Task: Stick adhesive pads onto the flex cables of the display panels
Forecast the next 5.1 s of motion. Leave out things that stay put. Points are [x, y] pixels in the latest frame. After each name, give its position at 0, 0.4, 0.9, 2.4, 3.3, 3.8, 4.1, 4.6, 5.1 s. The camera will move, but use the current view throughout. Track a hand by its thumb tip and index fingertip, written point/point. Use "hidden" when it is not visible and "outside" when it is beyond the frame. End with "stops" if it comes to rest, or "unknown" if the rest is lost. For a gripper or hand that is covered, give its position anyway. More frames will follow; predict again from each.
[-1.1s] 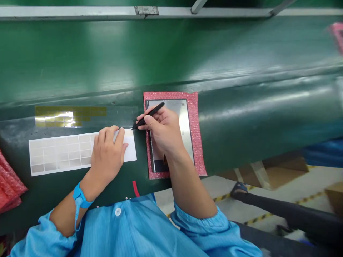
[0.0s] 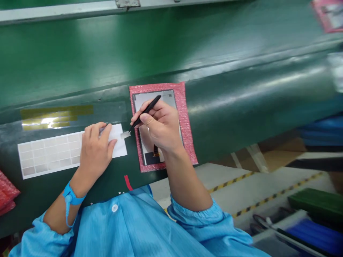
black tweezers: [145, 113] [182, 131] [179, 131] [179, 131] [181, 131] [194, 132] [195, 132] [191, 134] [186, 120]
small grey adhesive pad: [125, 135] [168, 152] [165, 152] [165, 152] [166, 151] [164, 151] [161, 151] stops
left hand: [111, 139]/[110, 126] [145, 160]/[150, 152] [154, 161]/[156, 153] [153, 159]/[158, 151] [152, 159]/[158, 150] [167, 165]/[166, 148] [155, 166]/[158, 150] [151, 174]/[155, 155] [150, 128]/[136, 122]
right hand: [137, 113]/[141, 112] [174, 129]/[177, 127] [169, 132]/[175, 129] [169, 132]/[175, 130] [169, 133]/[176, 129] [186, 130]/[192, 130] [189, 130]/[194, 129] [187, 130]/[190, 130] [183, 122]/[178, 128]

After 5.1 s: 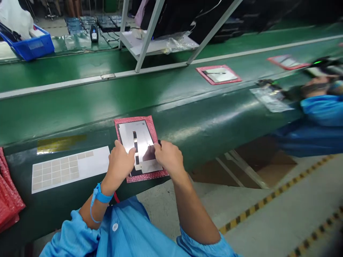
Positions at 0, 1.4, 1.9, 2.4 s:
black tweezers: [159, 143] hidden [17, 183] hidden
display panel on pink bubble wrap: [139, 148] outside outside outside
stack of panels in pink bubble wrap: [8, 196] [8, 196] [8, 196] outside
left hand: [130, 149]/[122, 146] outside outside outside

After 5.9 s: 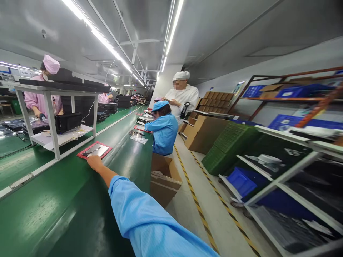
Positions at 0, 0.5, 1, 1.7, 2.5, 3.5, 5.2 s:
black tweezers: hidden hidden outside [130, 251] outside outside hidden
display panel on pink bubble wrap: [94, 151] [92, 178] [108, 236] outside [103, 255] stops
right hand: [88, 166]/[89, 162] [105, 195]/[106, 191] outside [124, 253]/outside outside outside unknown

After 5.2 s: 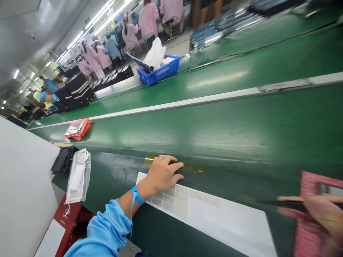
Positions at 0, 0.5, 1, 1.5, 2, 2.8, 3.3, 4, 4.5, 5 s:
left hand: [185, 177]/[184, 167] outside outside outside outside outside outside outside outside outside/[277, 245]

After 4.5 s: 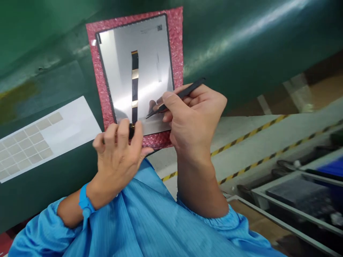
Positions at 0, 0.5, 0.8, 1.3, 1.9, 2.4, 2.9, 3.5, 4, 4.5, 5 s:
black tweezers: [176, 98] [162, 103] [60, 99] [62, 99] [61, 99] [61, 97] [61, 99] [59, 99] [60, 94] [158, 98] [158, 95]
small yellow tape piece: [132, 126] [121, 142] hidden hidden hidden hidden hidden hidden hidden hidden hidden
small grey adhesive pad: [55, 118] [55, 118] [55, 118] [55, 118] [55, 118] [55, 118] [55, 118] [59, 127] [52, 129] [137, 128] [138, 126]
left hand: [147, 148]/[137, 125] [92, 155]/[83, 141] [56, 134]/[54, 124] [58, 135]/[57, 125] [59, 135]/[56, 124] [60, 135]/[56, 124] [61, 135]/[57, 124] [62, 135]/[57, 124] [56, 134]/[51, 123] [125, 141]/[126, 132] [127, 138]/[129, 130]
right hand: [160, 90]/[167, 98] [147, 95]/[159, 101] [49, 99]/[59, 99] [54, 101]/[59, 101] [54, 101]/[57, 102] [49, 100]/[59, 101] [53, 102]/[57, 103] [51, 102]/[55, 104] [36, 95]/[67, 98] [141, 96]/[152, 102] [141, 97]/[148, 102]

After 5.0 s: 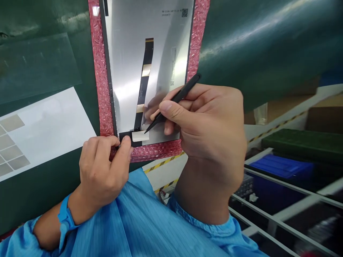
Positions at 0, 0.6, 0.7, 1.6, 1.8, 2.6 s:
black tweezers: [173, 103] [170, 103] [171, 103] [171, 103] [171, 102] [182, 103]
left hand: [125, 147]/[129, 139] [125, 147]/[130, 139] [126, 147]/[130, 139] [125, 146]/[131, 136] [124, 145]/[133, 132] [137, 148]/[136, 131]
right hand: [151, 101]/[159, 109] [150, 100]/[156, 108] [150, 100]/[156, 109] [152, 102]/[157, 108] [151, 101]/[157, 108] [160, 99]/[172, 108]

